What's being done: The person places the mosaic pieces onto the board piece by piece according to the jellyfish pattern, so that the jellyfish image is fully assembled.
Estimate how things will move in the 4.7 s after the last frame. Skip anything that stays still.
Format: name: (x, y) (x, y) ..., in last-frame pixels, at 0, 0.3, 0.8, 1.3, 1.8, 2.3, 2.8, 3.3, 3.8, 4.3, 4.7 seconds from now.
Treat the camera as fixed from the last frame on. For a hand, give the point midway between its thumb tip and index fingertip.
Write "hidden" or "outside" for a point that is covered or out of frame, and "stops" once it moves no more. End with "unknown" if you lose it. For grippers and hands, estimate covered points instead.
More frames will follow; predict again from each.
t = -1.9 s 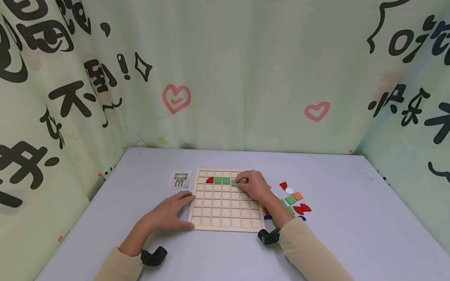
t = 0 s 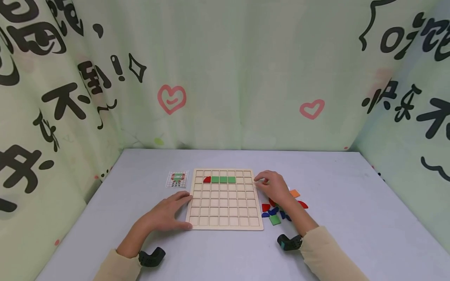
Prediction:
red quarter-circle tile: (280, 183) (280, 183) (280, 183) (280, 182) (275, 183) (264, 182) (253, 182) (246, 181) (241, 180) stops
right hand: (260, 181) (265, 182) (273, 183) (282, 182) (278, 181) (268, 181) (257, 181) (250, 182) (245, 181) (243, 180) (254, 180)

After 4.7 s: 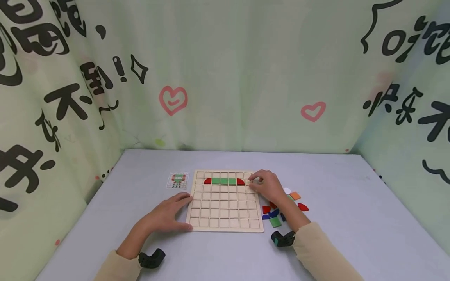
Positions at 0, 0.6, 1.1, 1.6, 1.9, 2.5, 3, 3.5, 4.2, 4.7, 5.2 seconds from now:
orange square tile: hidden (263, 187) (263, 187) (254, 187) (247, 188) (244, 189) stops
right hand: (255, 181) (267, 186) (267, 186) (258, 186) (251, 187) (251, 189) (248, 188) (255, 187) (274, 190) (275, 193) (271, 191)

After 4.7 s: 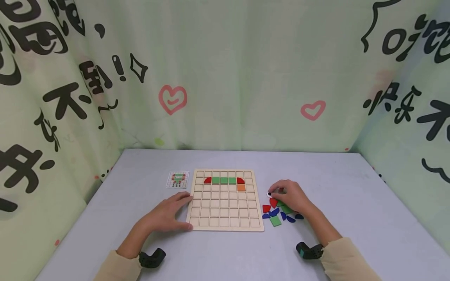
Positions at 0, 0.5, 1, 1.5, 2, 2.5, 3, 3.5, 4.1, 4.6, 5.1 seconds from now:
round white eye tile: (271, 194) (267, 191) (264, 191) (254, 188) (244, 188) (240, 188) (235, 188) stops
right hand: (275, 192) (271, 190) (268, 190) (259, 188) (249, 187) (246, 187) (240, 187) (238, 187) (248, 187) (260, 187) (272, 187)

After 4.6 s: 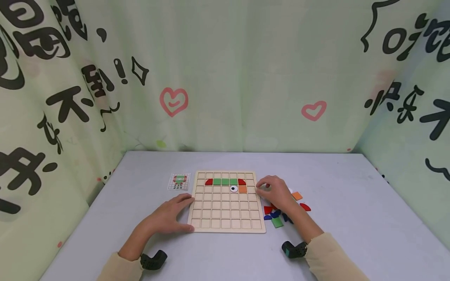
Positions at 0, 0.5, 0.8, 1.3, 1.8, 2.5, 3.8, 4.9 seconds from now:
round white eye tile: (290, 190) (290, 190) (290, 190) (289, 190) (282, 190) (273, 192) (271, 191) (264, 190)
right hand: (261, 188) (274, 188) (282, 189) (291, 189) (285, 190) (277, 186) (271, 190) (268, 189)

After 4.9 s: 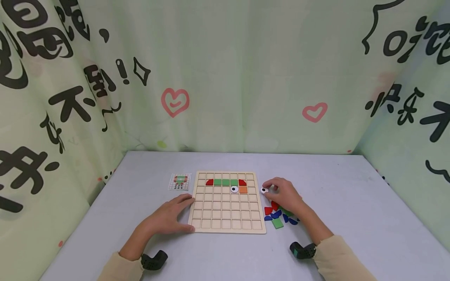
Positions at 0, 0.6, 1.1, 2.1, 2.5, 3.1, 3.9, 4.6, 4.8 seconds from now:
round white eye tile: (264, 190) (249, 189) (242, 189) (228, 189) (222, 190) (218, 189) stops
right hand: (268, 189) (253, 189) (248, 189) (234, 190) (228, 190) (225, 188) (240, 186) (263, 187) (268, 189)

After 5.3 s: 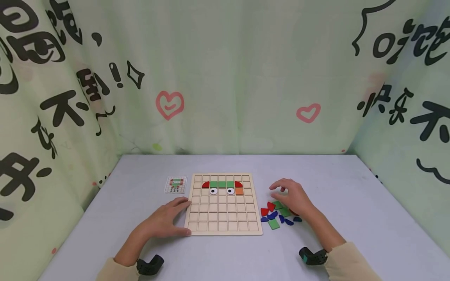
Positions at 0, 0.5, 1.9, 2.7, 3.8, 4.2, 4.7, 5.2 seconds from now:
orange square tile: (293, 197) (293, 197) (287, 195) (267, 191) (243, 191) (236, 191) (227, 191) (220, 191)
right hand: (275, 190) (289, 192) (291, 193) (272, 191) (248, 189) (241, 189) (233, 190) (227, 189)

